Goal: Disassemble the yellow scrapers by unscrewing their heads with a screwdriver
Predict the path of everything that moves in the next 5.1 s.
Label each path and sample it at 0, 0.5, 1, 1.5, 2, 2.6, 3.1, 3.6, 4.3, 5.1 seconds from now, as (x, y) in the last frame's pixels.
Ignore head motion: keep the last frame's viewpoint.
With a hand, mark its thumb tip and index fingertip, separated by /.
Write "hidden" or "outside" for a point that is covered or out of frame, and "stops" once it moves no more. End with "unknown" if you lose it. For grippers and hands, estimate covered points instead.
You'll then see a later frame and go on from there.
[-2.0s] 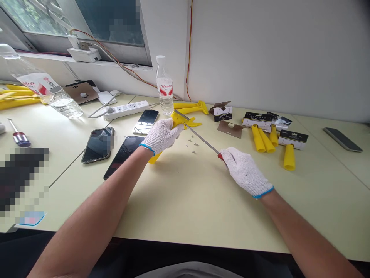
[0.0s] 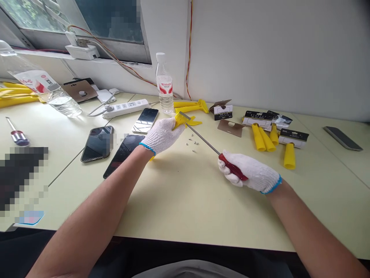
right hand: (219, 153)/(222, 171) (221, 156)/(227, 164) (220, 152)/(223, 167) (221, 152)/(229, 164) (224, 147)/(225, 165) (222, 148)/(230, 160) (223, 148)/(227, 165) (223, 149)/(224, 167) stops

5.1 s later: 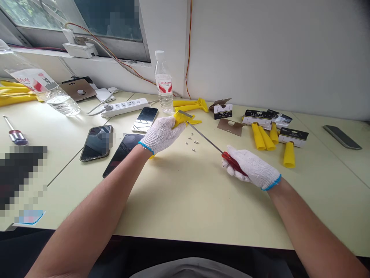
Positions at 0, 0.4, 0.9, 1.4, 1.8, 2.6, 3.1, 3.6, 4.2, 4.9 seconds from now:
right hand: (223, 147)/(224, 166) (224, 146)/(225, 163) (224, 147)/(227, 163) (224, 147)/(230, 160) (222, 148)/(228, 158) (223, 149)/(222, 163) (221, 152)/(221, 162) (220, 152)/(222, 151) (222, 151)/(222, 167) (226, 153)/(227, 151)

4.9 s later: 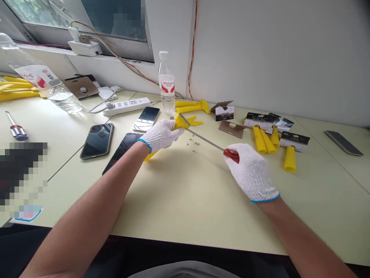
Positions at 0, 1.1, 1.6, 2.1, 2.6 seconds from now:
red-handled screwdriver: (221, 149) (219, 147) (216, 152) (225, 142) (217, 134)
yellow scraper: (176, 125) (175, 123) (176, 123) (174, 125) (170, 142)
grey metal scraper blade: (184, 119) (182, 116) (183, 117) (182, 115) (192, 120)
left hand: (183, 132)/(175, 137) (181, 130)/(173, 136) (181, 130)/(173, 136) (183, 128)/(176, 135) (189, 133)/(182, 138)
right hand: (227, 155)/(228, 153) (225, 153)/(225, 148) (226, 159)/(223, 165) (231, 149)/(234, 147) (217, 141)/(216, 137)

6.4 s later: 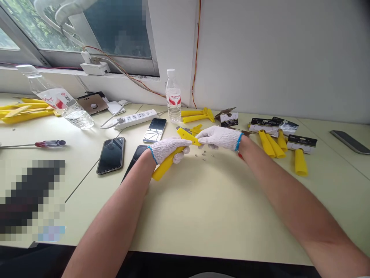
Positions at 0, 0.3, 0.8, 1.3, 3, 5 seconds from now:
yellow scraper: hidden (172, 155) (165, 148) (197, 118) stops
yellow scraper: (265, 141) (265, 141) (265, 141) (265, 141) (226, 139) (152, 67)
black-and-white packaging card: (260, 124) (260, 124) (260, 124) (260, 124) (215, 124) (242, 107)
yellow plastic clamp plate: hidden (191, 136) (202, 127) (203, 130) stops

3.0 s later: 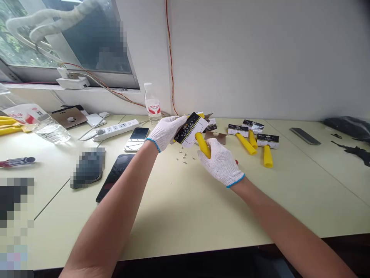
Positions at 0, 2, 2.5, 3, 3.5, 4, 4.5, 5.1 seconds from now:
red-handled screwdriver: (235, 161) (235, 161) (235, 161) hidden hidden (218, 153) (217, 139) (203, 153)
yellow scraper: (201, 141) (123, 83) (145, 93) (149, 99) (184, 138) (163, 128) (161, 132) (168, 138)
black-and-white packaging card: (191, 129) (213, 113) (213, 127) stops
left hand: (190, 117)/(184, 125) (84, 70)/(101, 81) (104, 69)/(115, 82) (109, 65)/(122, 84) (180, 100)/(177, 115) (171, 119)/(169, 131) (170, 133)/(165, 128) (175, 138)/(174, 131)
right hand: (200, 152)/(207, 146) (210, 122)/(211, 116) (179, 135)/(181, 131) (179, 129)/(182, 126) unknown

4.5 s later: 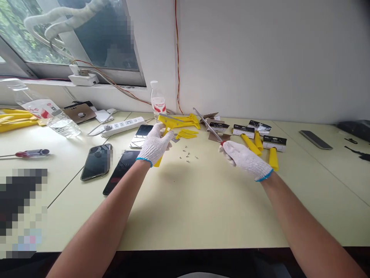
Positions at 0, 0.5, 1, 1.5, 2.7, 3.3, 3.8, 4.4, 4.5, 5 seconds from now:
red-handled screwdriver: (221, 141) (205, 153) (205, 154) (207, 159) (204, 159) (208, 154) (205, 155) (205, 154) (203, 159) (203, 159)
yellow scraper: (165, 131) (172, 137) (171, 137) hidden (171, 137) stops
left hand: (174, 132)/(169, 127) (178, 138)/(177, 130) (178, 139)/(178, 131) unknown
right hand: (223, 145)/(226, 153) (209, 156)/(211, 166) (208, 157)/(212, 166) (212, 157)/(213, 171) (208, 157)/(208, 170) (209, 158)/(216, 164) (208, 159)/(209, 158) (208, 158)/(211, 161) (208, 156)/(209, 169) (207, 157)/(209, 170)

